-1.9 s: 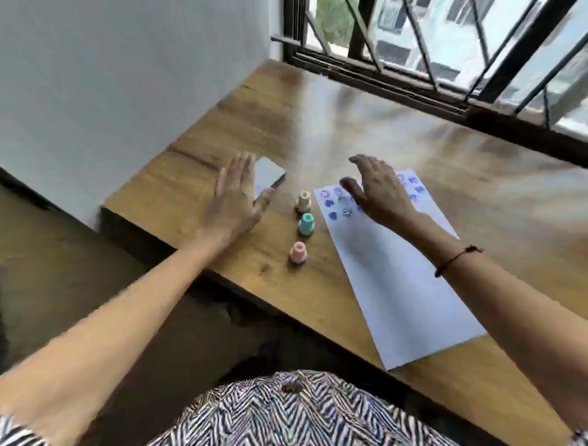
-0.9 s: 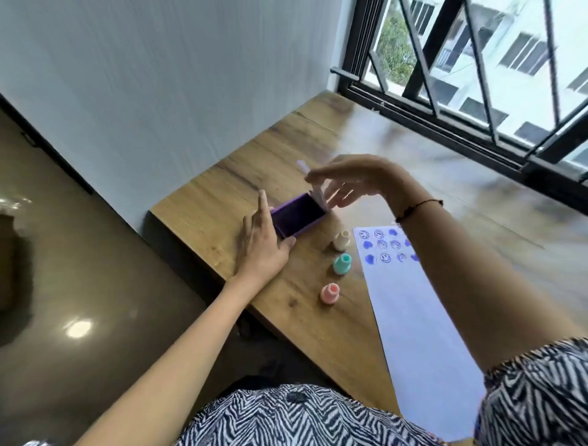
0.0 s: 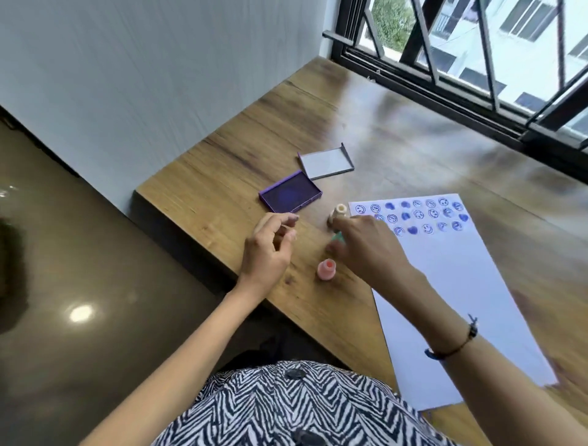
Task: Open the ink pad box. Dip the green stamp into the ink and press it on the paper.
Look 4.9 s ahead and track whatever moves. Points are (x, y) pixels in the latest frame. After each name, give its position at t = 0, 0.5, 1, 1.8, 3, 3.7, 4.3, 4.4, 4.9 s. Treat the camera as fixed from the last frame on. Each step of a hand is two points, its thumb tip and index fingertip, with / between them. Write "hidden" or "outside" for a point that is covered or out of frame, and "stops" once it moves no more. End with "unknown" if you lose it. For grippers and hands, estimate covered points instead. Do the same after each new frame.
green stamp: (338, 237) (307, 211) (285, 190) hidden (377, 246) (371, 245) (413, 240) (409, 241) (402, 241)
green stamp cap: hidden (295, 215) (273, 213) (270, 214) (391, 309) (389, 307) (388, 302) (388, 303) (387, 280)
left hand: (291, 230)/(297, 215) (295, 217)/(301, 210) (274, 212)/(280, 211) (271, 213)/(274, 209) (395, 312)/(387, 292) (393, 311)/(385, 290) (396, 306)/(385, 288) (397, 306)/(387, 289) (392, 283)/(386, 277)
right hand: (331, 239)/(337, 226) (308, 211)/(301, 203) (290, 185)/(286, 183) (285, 192)/(281, 190) (378, 246)/(371, 239) (376, 245)/(366, 243) (402, 245)/(411, 237) (399, 247)/(406, 238) (399, 248)/(400, 236)

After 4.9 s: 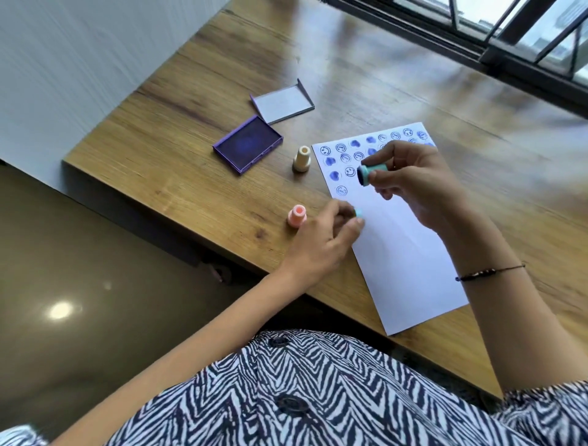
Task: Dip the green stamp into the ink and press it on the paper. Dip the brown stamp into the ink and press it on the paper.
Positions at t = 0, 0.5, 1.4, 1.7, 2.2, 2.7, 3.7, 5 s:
green stamp: (370, 173) (359, 149) (337, 131) (343, 113) stops
brown stamp: (302, 158) (302, 158) (302, 158) (302, 158) (303, 160) (257, 133) (246, 140) hidden
green stamp cap: (358, 215) (338, 158) (326, 137) hidden hidden hidden hidden hidden
left hand: (363, 217)/(358, 213) (343, 161)/(349, 160) (323, 136)/(323, 152) (293, 133)/(301, 146) (279, 149)/(288, 154) (253, 135)/(259, 137) (214, 144)/(220, 145) (220, 146)/(230, 150)
right hand: (368, 182)/(368, 168) (352, 162)/(349, 144) (333, 139)/(331, 129) (356, 107)/(345, 104) (293, 143)/(303, 137) (258, 126)/(261, 129) (249, 129)/(246, 134) (250, 136)/(243, 141)

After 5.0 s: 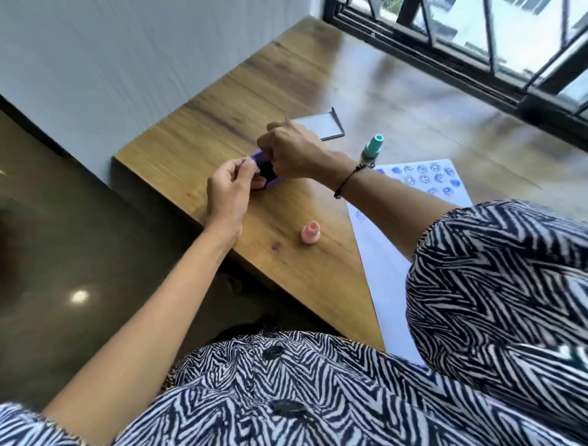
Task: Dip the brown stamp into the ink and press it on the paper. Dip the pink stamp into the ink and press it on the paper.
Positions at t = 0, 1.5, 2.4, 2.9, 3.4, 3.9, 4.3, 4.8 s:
brown stamp: hidden (375, 217) (402, 200) (422, 211) (391, 211) (351, 152) stops
pink stamp: (311, 232) (311, 232) (311, 232) (311, 232) (311, 232) (311, 232) (311, 232) (293, 205)
brown stamp cap: hidden (390, 251) (390, 249) (384, 234) (380, 211) hidden hidden hidden
left hand: (252, 160)/(260, 165) (394, 249)/(384, 236) (396, 250)/(390, 235) (388, 235)/(387, 236) (377, 209)/(387, 212) (321, 173)/(324, 167) (293, 195)/(303, 187) (289, 201)/(297, 206)
right hand: (281, 154)/(273, 158) (388, 206)/(374, 205) (402, 199)/(392, 199) (410, 207)/(420, 204) (381, 210)/(387, 203) (357, 146)/(348, 144) (331, 168)/(333, 165) (299, 198)/(295, 201)

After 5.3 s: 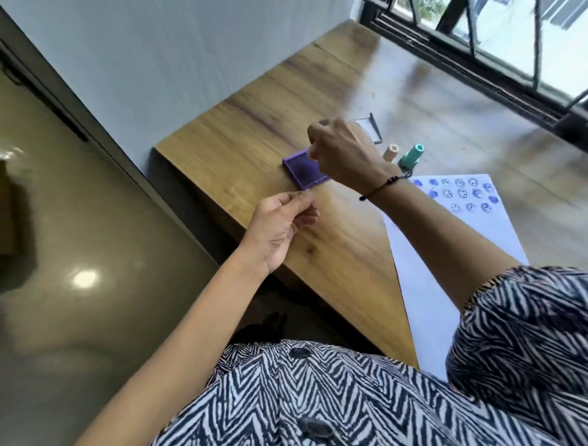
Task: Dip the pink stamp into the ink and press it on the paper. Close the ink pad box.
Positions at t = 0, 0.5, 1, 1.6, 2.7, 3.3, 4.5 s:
gray ink pad lid: (367, 130) (367, 130) (367, 130) (367, 130) (367, 130) (367, 130) (338, 125)
pink stamp: (314, 154) (310, 163) (434, 205) (445, 220) (455, 226) (434, 213) (363, 189)
pink stamp cap: (308, 194) (306, 195) (396, 240) (411, 247) (417, 228) (419, 211) hidden
left hand: (313, 193)/(317, 199) (309, 194)/(313, 199) (397, 243)/(394, 231) (419, 253)/(411, 237) (424, 233)/(425, 225) (422, 210)/(420, 213) (303, 173)/(309, 174)
right hand: (319, 146)/(320, 149) (318, 157)/(310, 152) (434, 203)/(425, 201) (452, 216)/(438, 217) (446, 225)/(456, 219) (422, 212)/(432, 210) (312, 127)/(354, 106)

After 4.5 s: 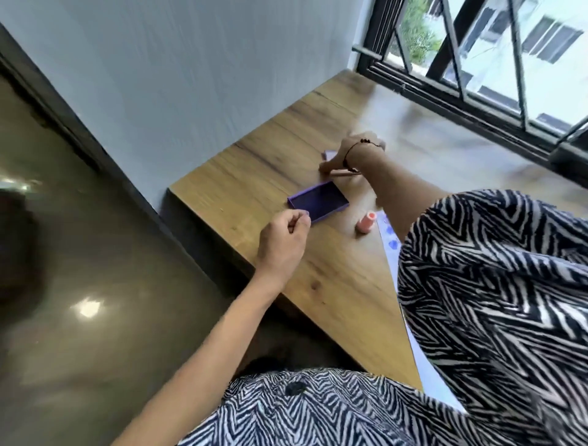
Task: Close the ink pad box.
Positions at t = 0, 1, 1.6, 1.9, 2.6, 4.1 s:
gray ink pad lid: (338, 164) (327, 183) (321, 182) (312, 186) (309, 202) (309, 198)
left hand: (306, 212)/(311, 213) (318, 218)/(334, 125) (319, 219)/(331, 137) (316, 211)/(328, 135) (315, 238)/(290, 160) (316, 234)/(291, 162)
right hand: (314, 167)/(353, 146) (334, 149)/(300, 184) (300, 197)/(336, 152) (292, 212)/(326, 151) (291, 217)/(325, 191) (293, 212)/(323, 187)

